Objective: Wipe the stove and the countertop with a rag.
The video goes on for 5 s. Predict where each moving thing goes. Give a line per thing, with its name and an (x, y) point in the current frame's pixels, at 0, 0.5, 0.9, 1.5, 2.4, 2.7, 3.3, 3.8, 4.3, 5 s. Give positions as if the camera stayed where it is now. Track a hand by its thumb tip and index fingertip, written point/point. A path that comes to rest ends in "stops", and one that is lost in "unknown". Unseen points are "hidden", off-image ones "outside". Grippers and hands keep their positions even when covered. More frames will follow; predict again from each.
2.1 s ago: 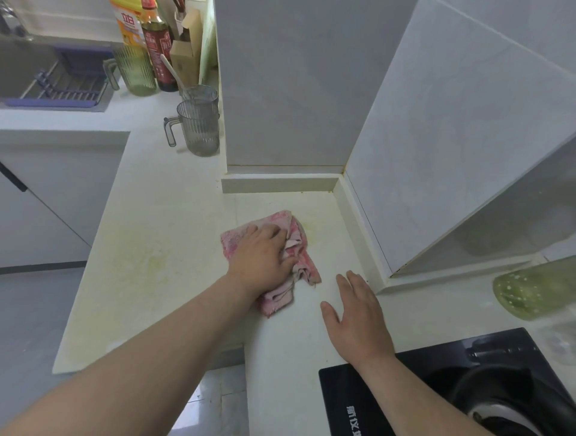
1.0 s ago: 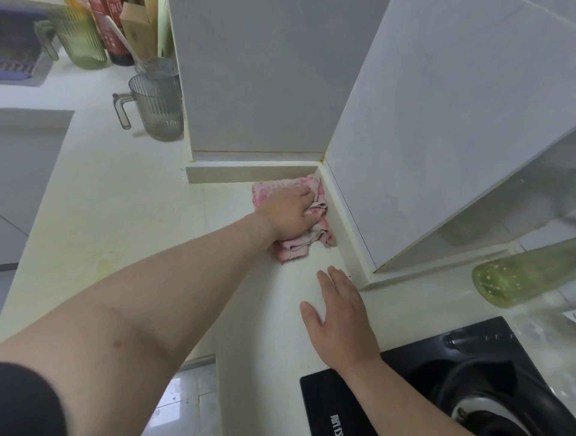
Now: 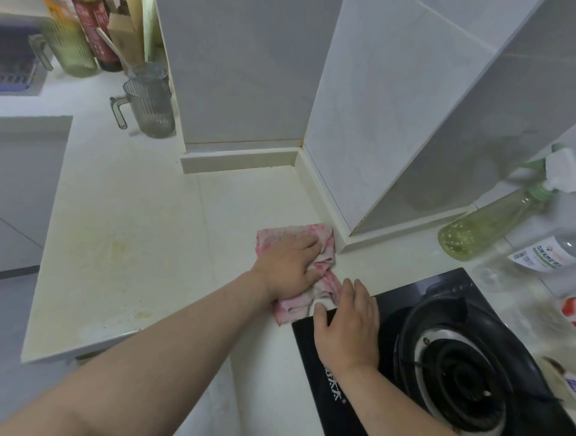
pink and white rag: (299, 268) (297, 235) (291, 220) (299, 274) (263, 335) (263, 343) (238, 301) (235, 267) (230, 230) (225, 192)
left hand: (322, 267)/(321, 238) (320, 232)/(315, 211) (316, 218)/(307, 197) (327, 278)/(321, 251) (296, 329)/(276, 285) (254, 330)/(235, 308) (242, 321)/(232, 281) (239, 297)/(229, 239) (237, 253)/(226, 207) (229, 210)/(221, 173)
right hand: (320, 301)/(348, 276) (319, 302)/(342, 279) (319, 302)/(343, 278) (319, 301)/(351, 272) (319, 302)/(336, 283) (305, 323)/(306, 304) (238, 307)/(249, 268) (232, 277)/(247, 236) (227, 238)/(239, 204) (222, 198)/(236, 171)

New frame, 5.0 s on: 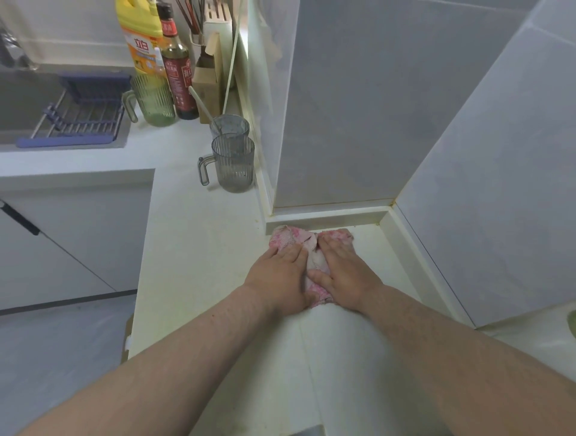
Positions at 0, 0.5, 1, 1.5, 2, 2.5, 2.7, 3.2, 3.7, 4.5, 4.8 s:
pink and white rag: (311, 262) (312, 251) (305, 293) (306, 325) (324, 397) (316, 309) (294, 229) (280, 230) (282, 228) (300, 229) (303, 230)
left hand: (320, 287)/(308, 239) (320, 276)/(306, 235) (304, 320)/(297, 282) (302, 366)/(301, 311) outside/(302, 408) (325, 91)/(267, 29) (336, 3)/outside (344, 8)/outside (342, 42)/(281, 10) (339, 63)/(280, 33) (342, 57)/(282, 34)
right hand: (309, 269)/(320, 234) (307, 255)/(317, 227) (305, 302)/(309, 261) (304, 339)/(314, 290) (318, 435)/(327, 343) (329, 319)/(323, 293) (300, 241)/(307, 216) (280, 244)/(282, 229) (276, 243)/(282, 225) (296, 237)/(307, 223) (270, 220)/(292, 222)

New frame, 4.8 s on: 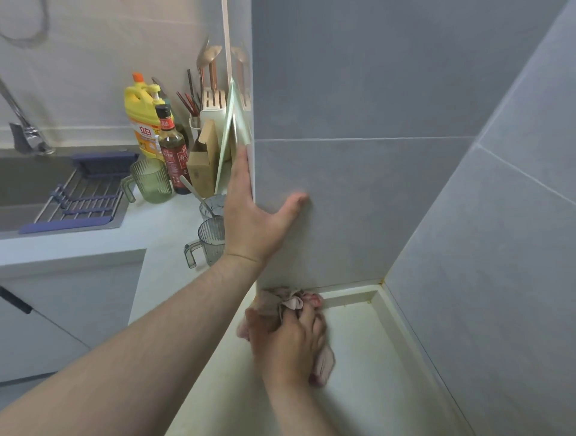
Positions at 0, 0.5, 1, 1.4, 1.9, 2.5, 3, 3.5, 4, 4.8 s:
pink and white rag: (286, 322) (309, 319) (329, 316) (357, 310) (296, 322) (357, 304) (368, 308) (368, 316) (365, 316) (379, 344)
left hand: (304, 181)/(254, 152) (303, 183)/(250, 153) (298, 186)/(258, 154) (298, 185)/(257, 154) (300, 183)/(257, 154) (300, 183)/(250, 153) (298, 182)/(251, 153) (299, 184)/(243, 147) (301, 184)/(249, 147) (297, 181)/(254, 154)
right hand: (250, 315)/(276, 311) (283, 311)/(301, 304) (309, 292)/(321, 301) (339, 295)/(354, 304) (268, 309)/(287, 309) (345, 300)/(359, 304) (349, 298)/(374, 291) (360, 359)/(357, 297) (359, 322)/(376, 280) (337, 351)/(379, 314)

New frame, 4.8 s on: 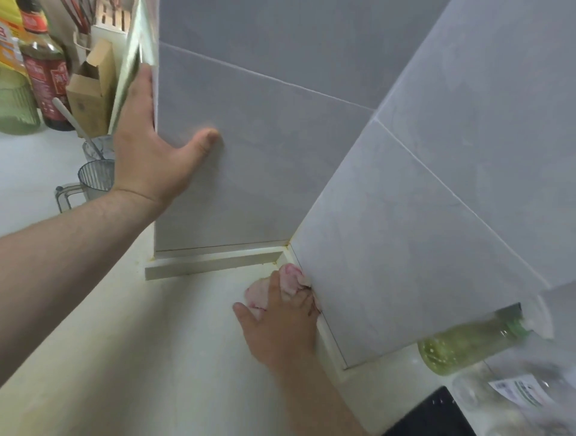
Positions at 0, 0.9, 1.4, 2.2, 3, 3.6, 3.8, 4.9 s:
pink and white rag: (279, 295) (305, 352) (292, 323) (284, 315) (281, 307) (268, 276) (268, 277) (272, 291)
left hand: (211, 117)/(162, 80) (210, 118)/(157, 79) (211, 117)/(161, 73) (212, 119)/(157, 74) (212, 168)/(155, 126) (212, 167)/(160, 125) (212, 165)/(155, 126) (211, 167)/(153, 126)
right hand: (239, 302)/(282, 269) (278, 369)/(320, 328) (263, 334)/(303, 300) (259, 312)/(289, 278) (260, 302)/(284, 270) (249, 266)/(272, 242) (238, 266)/(265, 243) (253, 297)/(288, 271)

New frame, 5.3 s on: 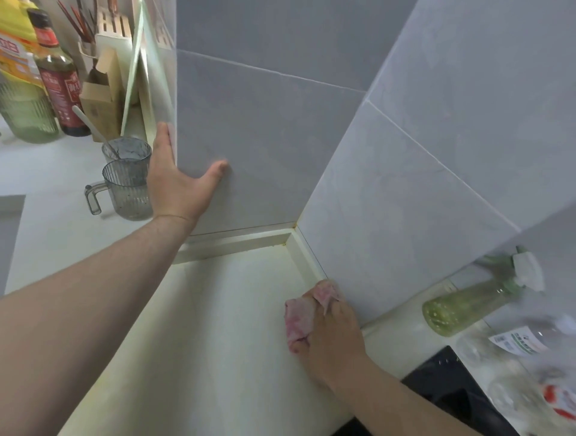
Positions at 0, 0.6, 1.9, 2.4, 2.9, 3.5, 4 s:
pink and white rag: (311, 319) (305, 320) (326, 360) (317, 346) (314, 338) (312, 341) (246, 324)
left hand: (222, 157)/(163, 124) (222, 156)/(172, 123) (221, 157)/(167, 124) (220, 156)/(164, 124) (220, 156)/(165, 124) (219, 157)/(163, 125) (209, 163)/(171, 130)
right hand: (297, 333)/(318, 298) (295, 321)/(293, 289) (332, 329)/(331, 339) (331, 308)/(328, 323) (330, 302)/(332, 323) (332, 308)/(332, 322) (235, 316)/(229, 321)

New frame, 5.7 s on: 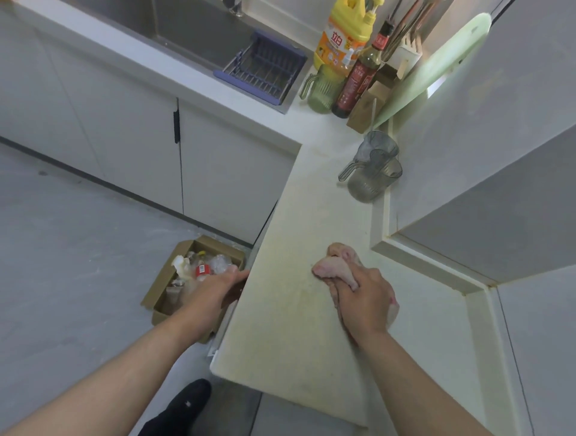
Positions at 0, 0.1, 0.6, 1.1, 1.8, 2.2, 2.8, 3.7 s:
pink and white rag: (349, 279) (342, 294) (326, 394) (310, 313) (268, 370) (261, 325) (261, 357) (268, 322)
left hand: (236, 272)/(242, 278) (234, 266)/(258, 277) (227, 339)/(248, 307) (234, 338)/(248, 307) (222, 348)/(237, 319) (217, 355)/(234, 326) (215, 355)/(231, 320) (223, 336)/(237, 311)
right hand: (336, 271)/(334, 259) (329, 292)/(326, 276) (311, 411)/(316, 371) (289, 311)/(297, 294) (249, 374)/(260, 335) (239, 306)/(256, 286) (234, 361)/(253, 328) (237, 309)/(257, 295)

